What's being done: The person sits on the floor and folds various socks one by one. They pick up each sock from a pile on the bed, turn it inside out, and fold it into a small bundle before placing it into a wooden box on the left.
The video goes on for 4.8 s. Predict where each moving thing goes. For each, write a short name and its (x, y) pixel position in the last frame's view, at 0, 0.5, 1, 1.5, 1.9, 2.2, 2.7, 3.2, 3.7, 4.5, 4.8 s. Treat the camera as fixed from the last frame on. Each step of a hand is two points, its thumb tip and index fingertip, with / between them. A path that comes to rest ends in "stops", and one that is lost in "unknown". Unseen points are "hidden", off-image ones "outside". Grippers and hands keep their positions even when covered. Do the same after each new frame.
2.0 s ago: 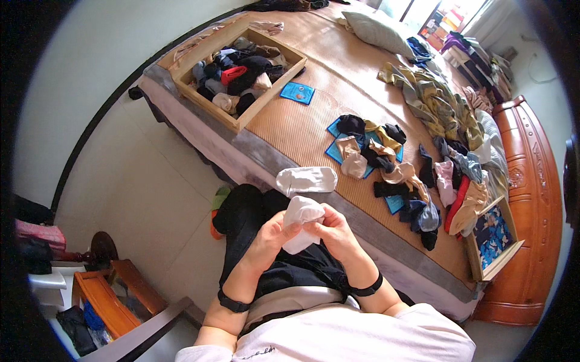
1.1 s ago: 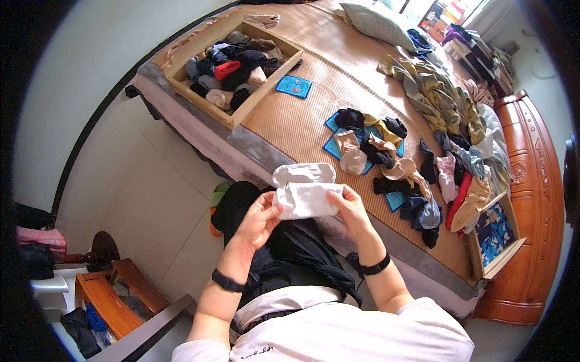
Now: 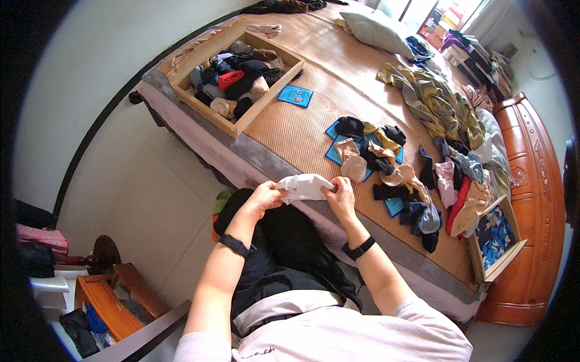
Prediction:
white ankle sock: (304, 187) (292, 219) (289, 222) (282, 228) (285, 222) (284, 219) (283, 219) (284, 219) (284, 218) (282, 210) (281, 210)
white ankle sock: (304, 190) (290, 218) (286, 221) (280, 229) (281, 222) (280, 220) (280, 219) (281, 219) (281, 217) (279, 210) (278, 210)
left hand: (288, 191)/(283, 190) (273, 192)/(270, 187) (288, 258)/(295, 245) (285, 264)/(295, 252) (289, 259)/(291, 244) (292, 250)/(290, 242) (291, 244)/(288, 234) (290, 242)/(287, 240) (293, 252)/(292, 241) (289, 237)/(286, 226) (287, 232)/(286, 225)
right hand: (323, 189)/(332, 183) (297, 235)/(298, 233) (309, 238)/(311, 230) (285, 224)/(278, 210) (310, 256)/(298, 249) (304, 251)/(297, 243) (299, 237)/(300, 231) (299, 241)/(300, 236) (300, 231)/(303, 227) (295, 225)/(298, 221) (297, 232)/(296, 224)

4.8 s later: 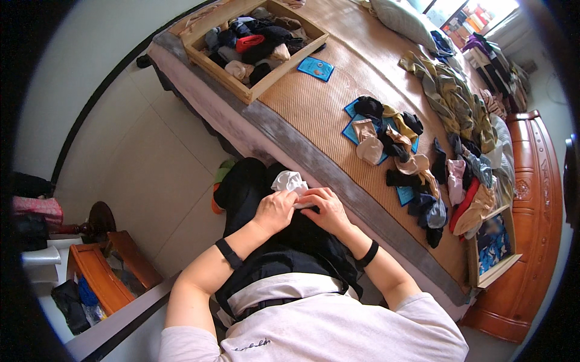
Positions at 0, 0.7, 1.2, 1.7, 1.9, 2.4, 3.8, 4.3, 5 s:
white ankle sock: (290, 184) (290, 187) (295, 185) (298, 196) (293, 199) (304, 220) (318, 228) (309, 219) (312, 252)
white ankle sock: (289, 183) (290, 186) (295, 185) (298, 196) (293, 199) (304, 220) (318, 228) (309, 219) (312, 252)
left hand: (294, 208)/(294, 200) (291, 203)/(290, 194) (293, 202)/(293, 190) (291, 200)/(296, 186) (288, 208)/(290, 190) (288, 224)/(297, 203) (311, 244)/(315, 231) (297, 225)/(300, 206) (281, 247)/(277, 237)
right hand: (305, 209)/(305, 200) (300, 195)/(303, 190) (300, 198)/(302, 186) (302, 200)/(306, 191) (335, 206)/(329, 192) (319, 226)/(310, 210) (314, 202)/(320, 193) (320, 202)/(330, 190) (372, 224)/(344, 225)

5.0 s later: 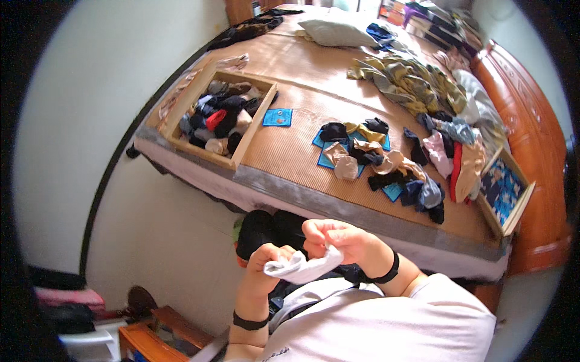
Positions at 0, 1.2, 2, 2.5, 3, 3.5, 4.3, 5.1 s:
white ankle sock: (304, 266) (309, 235) (300, 235) (270, 205) (269, 203) (278, 200) (275, 195) (266, 193)
white ankle sock: (304, 266) (309, 235) (300, 235) (270, 205) (269, 203) (278, 200) (275, 195) (266, 193)
left hand: (283, 270)/(279, 264) (303, 236)/(299, 227) (293, 224)/(281, 227) (263, 206)/(254, 213) (257, 203)/(253, 190) (270, 204)/(260, 192) (286, 213)/(260, 189) (281, 203)/(254, 184)
right hand: (332, 233)/(320, 240) (304, 211)/(292, 217) (292, 212)/(291, 208) (283, 215)/(283, 203) (296, 220)/(290, 200) (297, 209)/(307, 198) (297, 220)/(301, 212) (304, 197)/(317, 190)

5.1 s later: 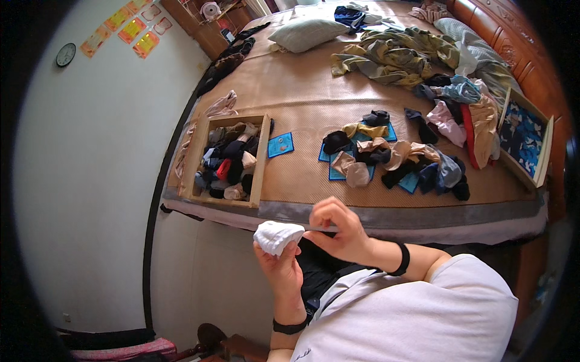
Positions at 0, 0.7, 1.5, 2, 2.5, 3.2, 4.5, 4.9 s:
white ankle sock: (276, 236) (289, 236) (289, 226) (314, 250) (332, 253) (191, 183) (209, 194) (209, 194)
white ankle sock: (276, 236) (289, 236) (289, 226) (314, 250) (332, 253) (191, 183) (209, 194) (209, 194)
beige sheer sock: (353, 170) (353, 170) (353, 170) (353, 170) (353, 170) (353, 170) (359, 197) (333, 242)
left hand: (290, 242)/(265, 230) (299, 250)/(276, 227) (294, 251)/(280, 227) (302, 245)/(302, 241) (325, 260)/(324, 249) (214, 192)/(197, 186) (341, 213)/(344, 216) (314, 237)/(321, 229)
right hand: (306, 235)/(315, 226) (306, 235)/(308, 229) (298, 253)/(300, 247) (315, 256)/(304, 238) (330, 250)/(327, 248) (363, 199)/(362, 198) (373, 204)/(366, 200) (377, 226)/(366, 222)

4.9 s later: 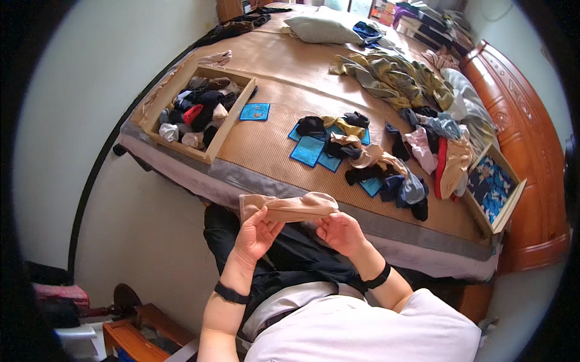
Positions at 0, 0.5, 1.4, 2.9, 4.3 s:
beige sheer sock: (288, 207) (320, 189) (302, 199) (284, 184) (272, 184)
left hand: (263, 208)/(272, 202) (292, 192)/(293, 191) (280, 195)/(279, 194) (274, 176)/(271, 160) (304, 194)/(299, 174)
right hand: (332, 214)/(322, 208) (357, 216)/(357, 208) (339, 203)/(341, 199) (300, 201)/(307, 178) (296, 199)/(303, 177)

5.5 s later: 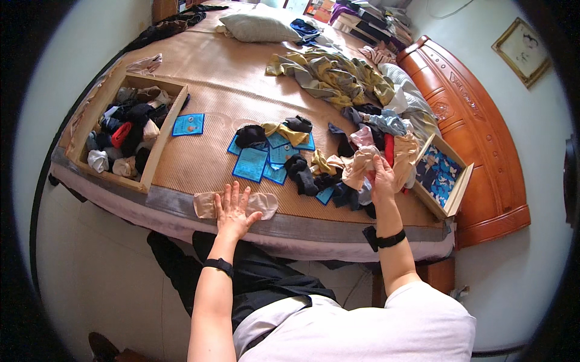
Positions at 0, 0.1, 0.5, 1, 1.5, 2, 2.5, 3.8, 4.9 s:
beige sheer sock: (236, 205) (236, 205) (236, 205) (228, 204) (229, 203) (224, 201) (225, 199) (232, 203) (228, 206)
beige sheer sock: (361, 166) (364, 163) (346, 186) (264, 229) (265, 229) (264, 229) (264, 230) (263, 232) (250, 257)
left hand: (261, 214)/(247, 188) (261, 215)/(248, 188) (244, 205)/(230, 183) (203, 208)/(193, 212) (209, 195)/(201, 190) (191, 188)/(182, 191) (190, 181)/(191, 184) (234, 218)/(227, 196) (232, 269)/(233, 264)
right hand: (379, 155)/(375, 155) (384, 154)/(379, 152) (361, 174)/(355, 168) (262, 203)/(263, 201) (261, 204)/(264, 203) (261, 204)/(263, 203) (259, 206)/(262, 203) (258, 205)/(261, 203) (291, 217)/(280, 217)

